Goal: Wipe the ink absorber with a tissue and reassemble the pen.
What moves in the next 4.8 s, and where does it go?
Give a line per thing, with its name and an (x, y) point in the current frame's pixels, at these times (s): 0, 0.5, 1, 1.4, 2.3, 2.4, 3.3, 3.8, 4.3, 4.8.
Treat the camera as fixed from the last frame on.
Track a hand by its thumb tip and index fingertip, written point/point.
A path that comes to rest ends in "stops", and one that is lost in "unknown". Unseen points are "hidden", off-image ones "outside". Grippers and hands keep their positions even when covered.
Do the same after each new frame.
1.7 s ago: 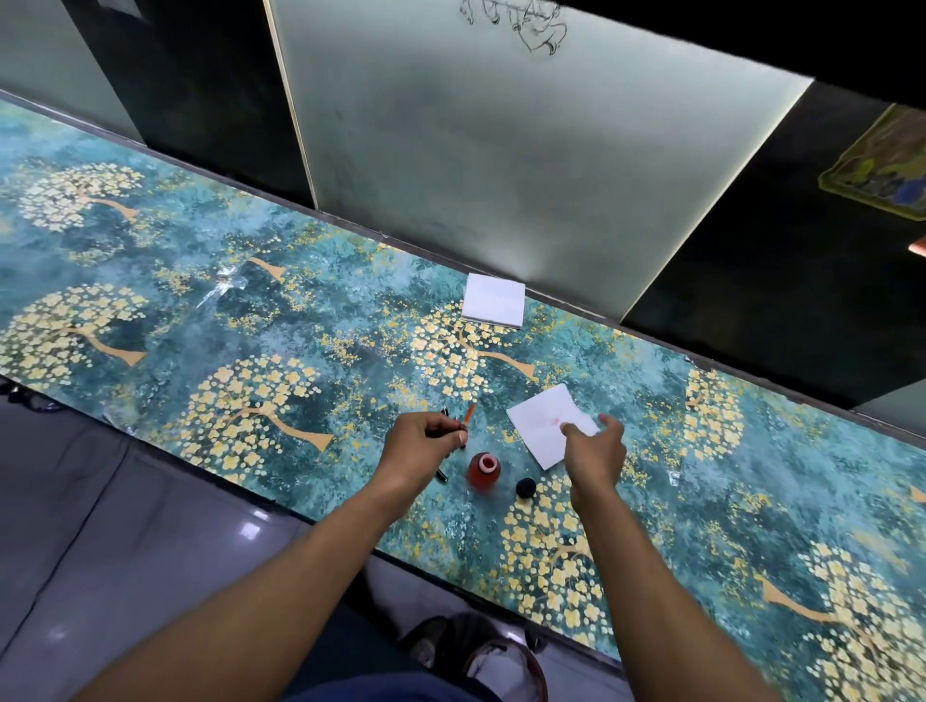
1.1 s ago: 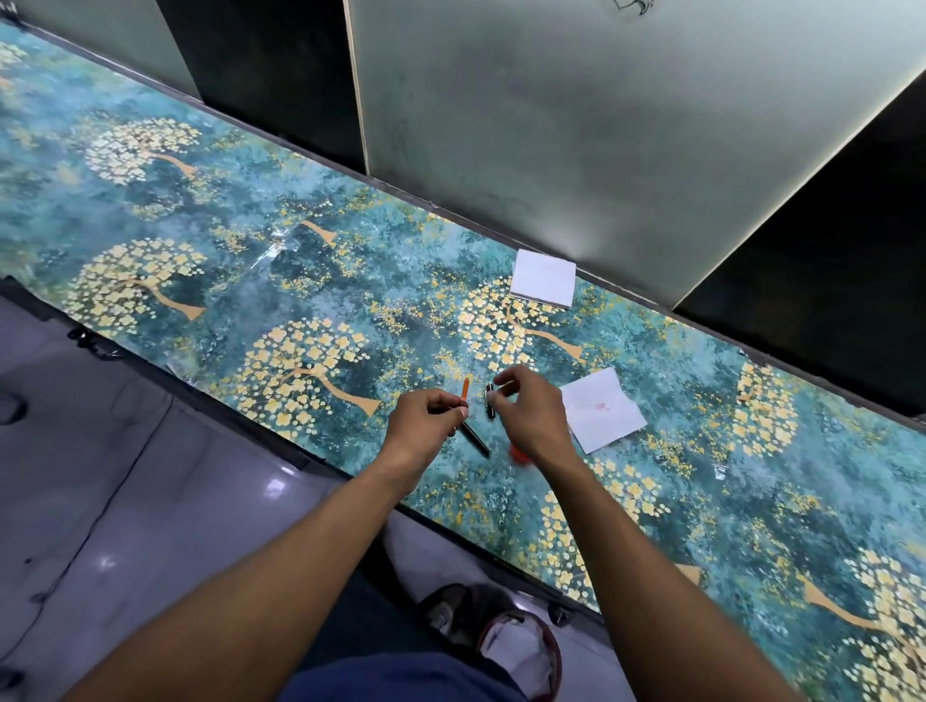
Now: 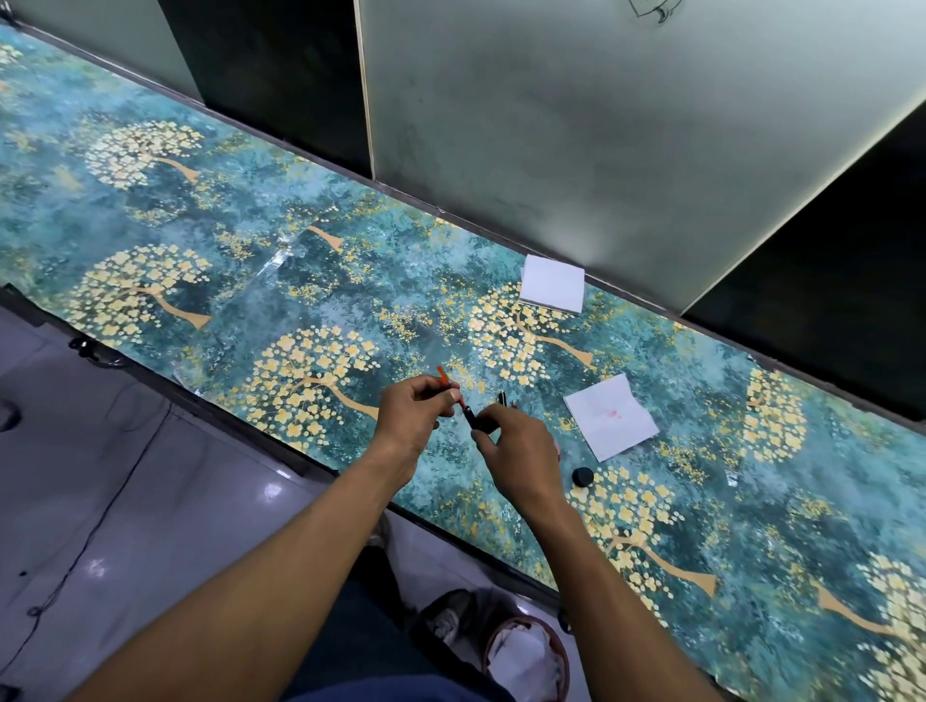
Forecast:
orange-red ink absorber: (450, 386) (464, 379) (469, 375) (490, 383) hidden hidden hidden hidden hidden hidden
black pen barrel: (475, 423) (486, 414) (490, 412) (494, 425) (467, 406) (464, 408) (461, 415) (490, 424) (490, 434) (494, 434)
black pen nib section: (519, 414) (519, 414) (519, 414) (519, 414) (519, 414) (519, 414) (496, 372) (515, 391) (521, 403) (520, 407)
left hand: (456, 394)/(459, 391) (469, 389)/(472, 384) (477, 390)/(477, 383) (496, 407)/(500, 390) (468, 407)/(475, 392) (466, 409)/(472, 394) (463, 417)/(466, 404) (489, 428)/(494, 416) (494, 435)/(499, 423) (499, 431)/(505, 421)
right hand: (475, 429)/(474, 423) (487, 422)/(486, 418) (491, 421)/(491, 414) (493, 417)/(491, 410) (531, 387)/(533, 383) (524, 389)/(525, 387) (506, 365)/(503, 363) (524, 384)/(520, 382) (530, 395)/(529, 393) (526, 399)/(523, 398)

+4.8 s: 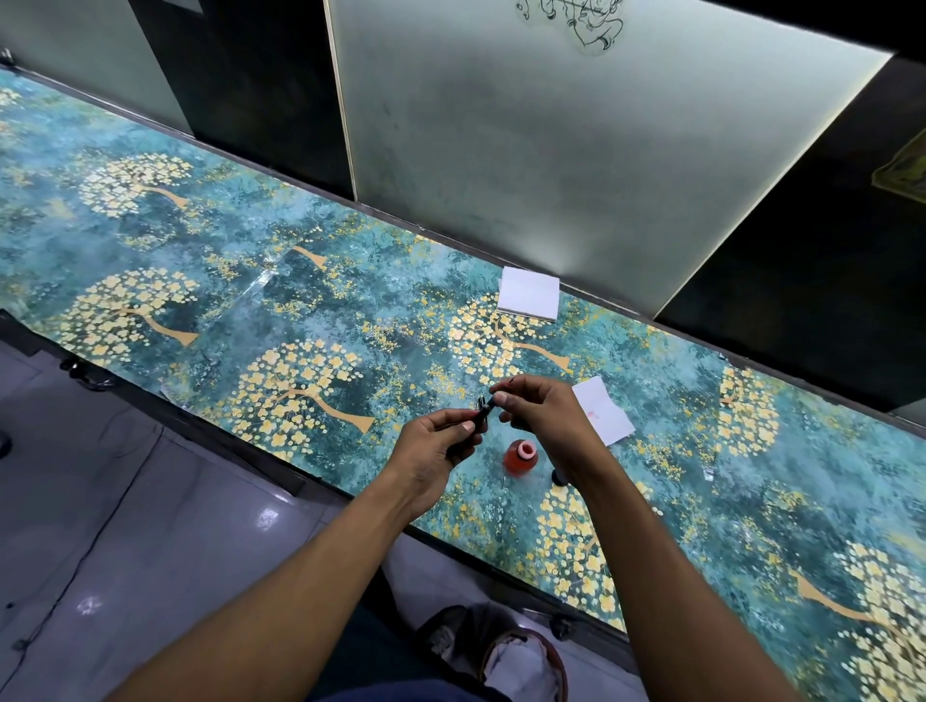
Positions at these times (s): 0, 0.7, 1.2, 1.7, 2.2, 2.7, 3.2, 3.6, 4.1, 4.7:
black pen barrel: (469, 433) (468, 426) (461, 430) (460, 431) (443, 440) (434, 440) (435, 441) (453, 436) (464, 445) (472, 435)
black pen nib section: (491, 404) (493, 393) (479, 399) (484, 393) (463, 394) (449, 391) (450, 391) (468, 388) (483, 395) hidden
black pen cap with silver clip: (482, 410) (482, 410) (482, 410) (482, 410) (482, 410) (482, 410) (482, 399) (498, 348) (494, 363) (490, 378)
left hand: (473, 429)/(478, 419) (470, 426)/(476, 415) (465, 423)/(471, 414) (466, 425)/(471, 417) (453, 425)/(455, 417) (440, 427)/(438, 417) (441, 427)/(440, 417) (461, 421)/(458, 414) (472, 433)/(469, 424) (478, 420)/(476, 412)
right hand: (496, 397)/(494, 396) (484, 389)/(493, 403) (485, 390)/(483, 392) (479, 393)/(489, 407) (459, 392)/(469, 405) (476, 372)/(485, 381) (485, 404)/(489, 396) (496, 348)/(499, 346) (491, 368)/(496, 366) (488, 378)/(494, 375)

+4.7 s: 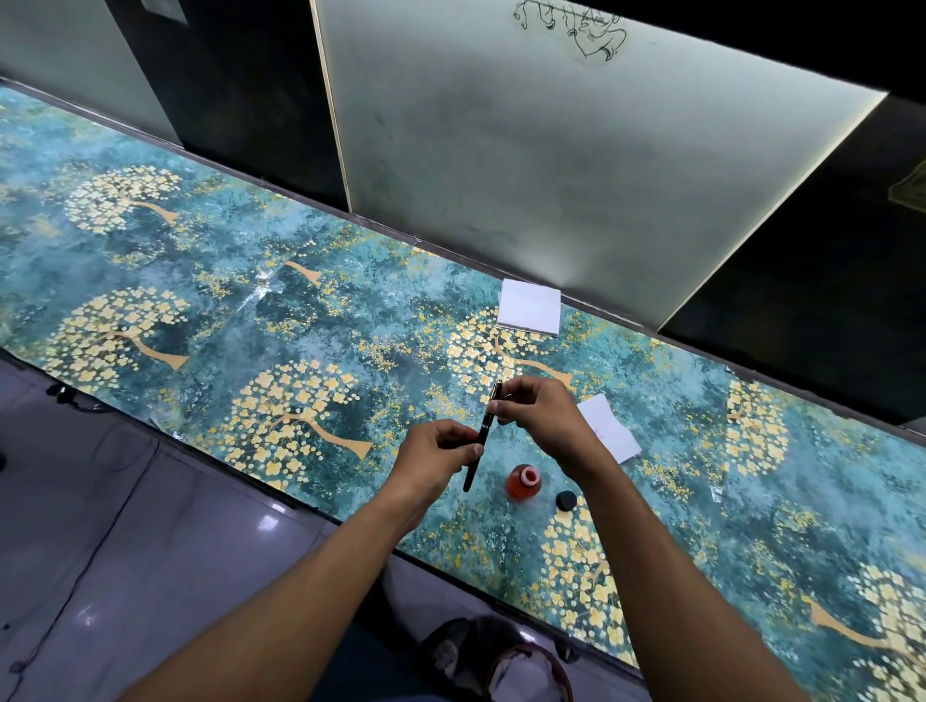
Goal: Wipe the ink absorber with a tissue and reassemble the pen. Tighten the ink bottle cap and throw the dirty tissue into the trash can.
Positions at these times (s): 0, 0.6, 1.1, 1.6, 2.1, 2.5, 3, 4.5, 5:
black pen cap with silver clip: (492, 407) (482, 425) (481, 443) stops
round black ink bottle cap: (566, 501) (566, 501) (566, 499) (562, 475) (532, 471) stops
left hand: (479, 451)/(477, 442) (473, 461)/(469, 455) (471, 471)/(468, 469) (517, 491)/(515, 459) (526, 493)/(528, 469) (519, 493)/(528, 468) (524, 494)/(528, 470) (513, 490)/(525, 468) (517, 488)/(528, 471)
right hand: (489, 406)/(496, 403) (504, 422)/(512, 420) (564, 501)/(572, 484) (555, 481)/(558, 466) (530, 483)/(528, 468) (522, 467)/(544, 466) (528, 482)/(535, 466) (519, 476)/(537, 463) (525, 473)/(539, 465)

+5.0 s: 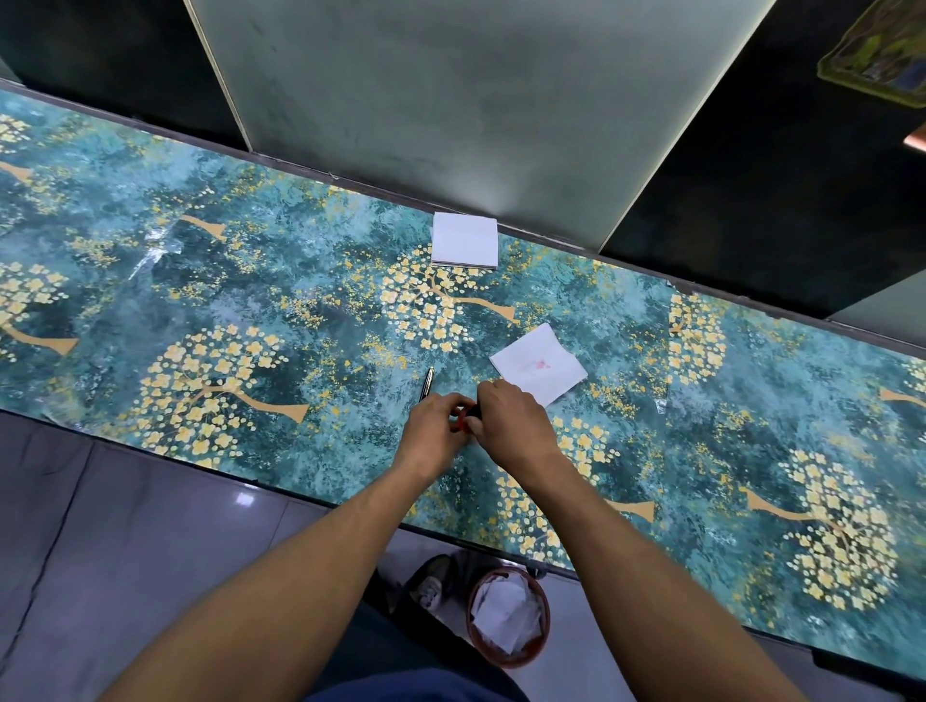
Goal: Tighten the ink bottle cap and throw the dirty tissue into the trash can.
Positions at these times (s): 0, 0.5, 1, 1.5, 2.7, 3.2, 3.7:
ink-stained white tissue: (538, 365) (538, 365) (538, 365) (527, 371) (533, 670) (530, 668) (508, 616)
left hand: (465, 429)/(474, 411) (476, 435)/(478, 407) (472, 438)/(471, 405) (473, 436)/(473, 403) (439, 662)/(446, 608) (472, 665)/(480, 628) (445, 651)/(469, 614)
right hand: (470, 413)/(483, 403) (497, 397)/(518, 399) (552, 384)/(590, 382) (547, 387)/(554, 380) (551, 692)/outside (541, 693)/(561, 690) (518, 635)/(522, 626)

